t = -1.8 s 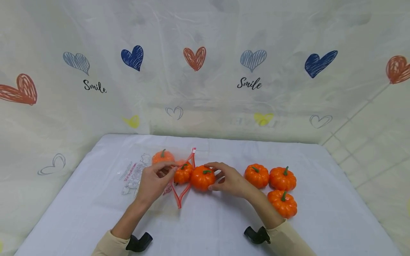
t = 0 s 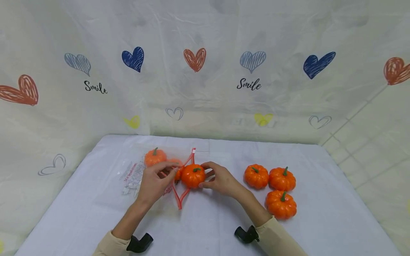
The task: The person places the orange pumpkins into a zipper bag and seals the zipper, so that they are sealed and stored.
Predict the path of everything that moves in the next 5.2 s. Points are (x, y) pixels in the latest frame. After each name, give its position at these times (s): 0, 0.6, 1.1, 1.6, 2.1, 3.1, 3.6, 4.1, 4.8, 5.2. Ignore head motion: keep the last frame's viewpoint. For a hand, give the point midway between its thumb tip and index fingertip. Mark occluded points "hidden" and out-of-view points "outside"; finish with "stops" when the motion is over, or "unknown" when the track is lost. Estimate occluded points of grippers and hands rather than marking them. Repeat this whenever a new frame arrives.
small orange pumpkin: (155, 159) (153, 158) (151, 158) (150, 157) (149, 157) (143, 158) (139, 159) stops
small orange pumpkin: (174, 169) (171, 168) (169, 168) (167, 167) (166, 167) (162, 165) stops
small orange pumpkin: (193, 176) (190, 175) (188, 175) (187, 175) (186, 174) (183, 171) stops
right hand: (204, 177) (202, 176) (200, 176) (199, 176) (198, 176) (195, 175) (194, 173) (200, 171) (222, 166) (233, 164)

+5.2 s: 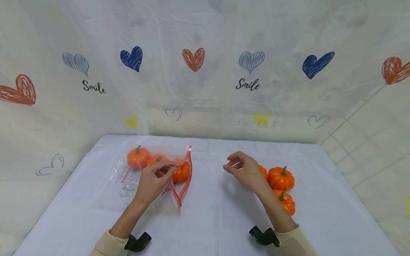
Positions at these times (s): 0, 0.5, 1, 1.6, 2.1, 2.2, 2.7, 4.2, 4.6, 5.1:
small orange pumpkin: (261, 173) (261, 173) (261, 173) (255, 177) (245, 176) (242, 176) (229, 180) (221, 178) (216, 176) (211, 177)
right hand: (232, 164) (248, 163) (261, 166) (261, 174) (256, 176) (254, 176) (244, 182) (223, 178) (221, 175) (216, 177)

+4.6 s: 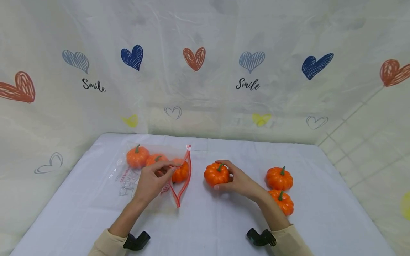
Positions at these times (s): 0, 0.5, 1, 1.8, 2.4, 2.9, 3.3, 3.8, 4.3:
small orange pumpkin: (217, 175) (211, 176) (206, 176) (195, 178) (189, 180) (184, 182) (184, 179) (181, 183) (181, 181)
right hand: (220, 175) (215, 176) (211, 175) (200, 177) (196, 179) (192, 181) (190, 179) (189, 183) (187, 181)

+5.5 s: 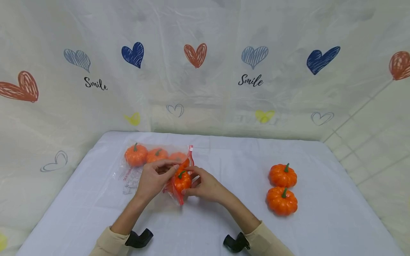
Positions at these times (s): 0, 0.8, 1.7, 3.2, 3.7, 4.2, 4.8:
right hand: (188, 182) (189, 184) (194, 179) (242, 160) (254, 158) (271, 153) (289, 153)

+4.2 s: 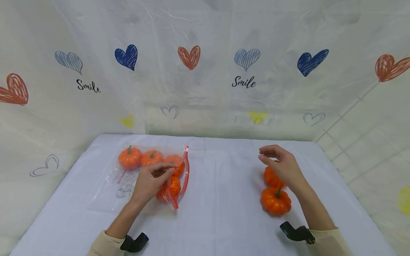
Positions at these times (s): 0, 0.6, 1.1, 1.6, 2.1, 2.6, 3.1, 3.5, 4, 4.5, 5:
small orange pumpkin: (274, 177) (274, 177) (274, 177) (274, 177) (275, 175) (268, 174) (267, 175) (267, 175) (266, 169) (258, 160) (250, 158)
right hand: (265, 153) (281, 153) (289, 158) (291, 164) (285, 172) (278, 171) (275, 171) (278, 173) (276, 168) (269, 159) (261, 158)

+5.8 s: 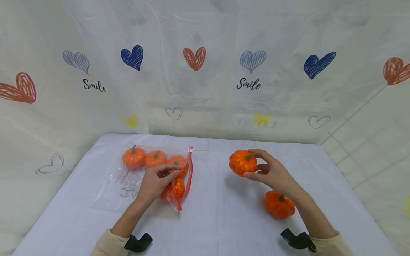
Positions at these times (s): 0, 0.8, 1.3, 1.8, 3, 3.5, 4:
small orange pumpkin: (243, 163) (232, 168) (225, 171) (218, 176) (198, 185) (193, 186) (189, 182)
right hand: (252, 163) (240, 168) (233, 172) (226, 176) (204, 185) (201, 185) (198, 181)

